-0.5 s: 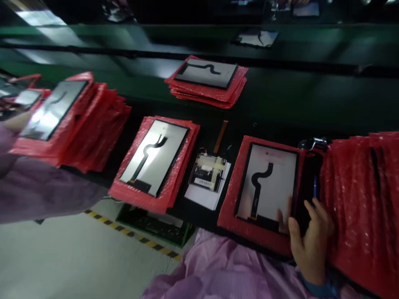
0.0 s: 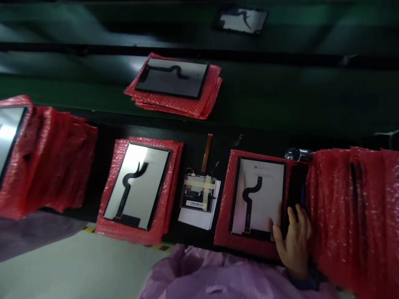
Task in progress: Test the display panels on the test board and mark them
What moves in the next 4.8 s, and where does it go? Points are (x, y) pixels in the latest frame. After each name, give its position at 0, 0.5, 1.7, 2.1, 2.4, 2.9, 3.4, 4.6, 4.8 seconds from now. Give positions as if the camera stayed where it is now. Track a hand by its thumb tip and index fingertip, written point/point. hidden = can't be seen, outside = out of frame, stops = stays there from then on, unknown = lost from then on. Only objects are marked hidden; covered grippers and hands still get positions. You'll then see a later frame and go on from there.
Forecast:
orange flex cable: (207, 152) (207, 152) (207, 152) (207, 152) (207, 152) (208, 157) (210, 164) hidden hidden
right hand: (275, 226)/(291, 208) (270, 214)/(283, 196) (267, 286)/(264, 244) outside (256, 178)/(257, 165) (242, 196)/(253, 172) (242, 198)/(245, 179) (232, 200)/(230, 201) (231, 201)/(230, 202)

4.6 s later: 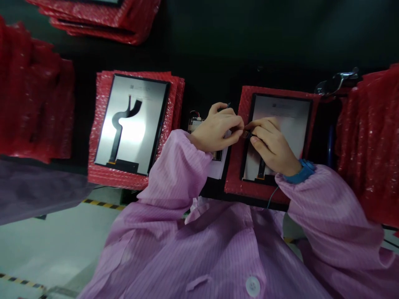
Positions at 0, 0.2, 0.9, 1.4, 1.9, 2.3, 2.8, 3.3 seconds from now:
left hand: (239, 131)/(239, 135) (239, 134)/(239, 137) (240, 135)/(240, 139) (241, 136)/(240, 138) (245, 135)/(243, 138) (243, 137)/(240, 137) (217, 154)/(216, 145) (220, 158)/(224, 145)
right hand: (251, 137)/(246, 142) (250, 139)/(246, 144) (249, 139)/(248, 145) (247, 140)/(247, 147) (245, 142)/(242, 144) (245, 141)/(242, 140) (287, 190)/(298, 172) (292, 189)/(304, 171)

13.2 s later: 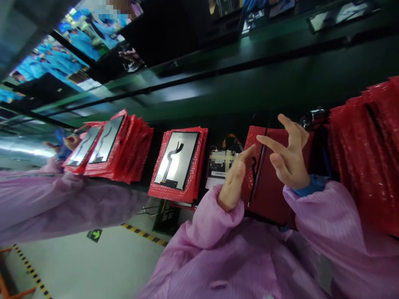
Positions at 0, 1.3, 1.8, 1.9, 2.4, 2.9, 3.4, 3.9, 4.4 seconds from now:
display panel with black ribbon cable: (257, 169) (285, 166) (272, 168) stops
orange flex cable: (233, 139) (233, 139) (233, 139) (231, 155) hidden hidden hidden (226, 132) (226, 132)
left hand: (242, 160)/(253, 151) (238, 189)/(245, 176) (229, 181)/(235, 176) (228, 163)/(233, 154) (238, 158)/(238, 162) (240, 158)/(241, 162) (240, 156)/(241, 161) (236, 168)/(222, 147) (254, 199)/(250, 172)
right hand: (272, 155)/(256, 138) (305, 176)/(318, 155) (286, 165)/(287, 153) (262, 159)/(261, 150) (245, 160)/(243, 163) (245, 159)/(244, 163) (244, 158)/(243, 162) (278, 135)/(275, 126) (277, 134)/(281, 135)

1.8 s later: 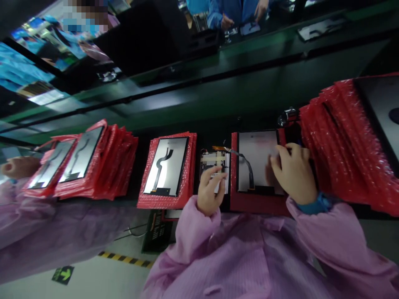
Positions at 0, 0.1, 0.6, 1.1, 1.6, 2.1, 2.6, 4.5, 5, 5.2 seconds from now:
display panel with black ribbon cable: (384, 120) (384, 120) (384, 120) (384, 120) (384, 120) (384, 120) (384, 120) outside (378, 145) (350, 150)
red bubble wrap sleeve: (375, 141) (375, 141) (375, 141) (375, 141) (375, 141) (375, 141) (375, 141) outside (376, 160) (349, 165)
orange flex cable: (219, 149) (222, 153) hidden hidden hidden (214, 135) stops
left hand: (223, 179)/(228, 173) (220, 161)/(224, 153) (229, 157)/(229, 161) (230, 157)/(232, 161) (231, 155)/(232, 160) (228, 165)/(213, 146) (247, 194)/(241, 168) (382, 137)/(359, 148) unknown
right hand: (271, 157)/(271, 147) (251, 154)/(249, 147) (235, 158)/(234, 161) (235, 158)/(235, 161) (234, 157)/(234, 160) (261, 132)/(258, 125) (260, 132)/(264, 133) (245, 154)/(243, 144) unknown

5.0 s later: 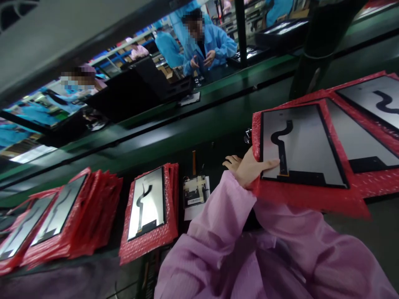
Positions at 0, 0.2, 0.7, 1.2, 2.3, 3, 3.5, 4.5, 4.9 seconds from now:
display panel with black ribbon cable: (293, 151) (277, 158) (233, 178) (232, 174) (229, 174) stops
red bubble wrap sleeve: (294, 162) (278, 169) (234, 185) (233, 180) (228, 180) stops
orange flex cable: (194, 162) (194, 162) (194, 162) (194, 162) (196, 161) (202, 165) (201, 165) (207, 171) (208, 172)

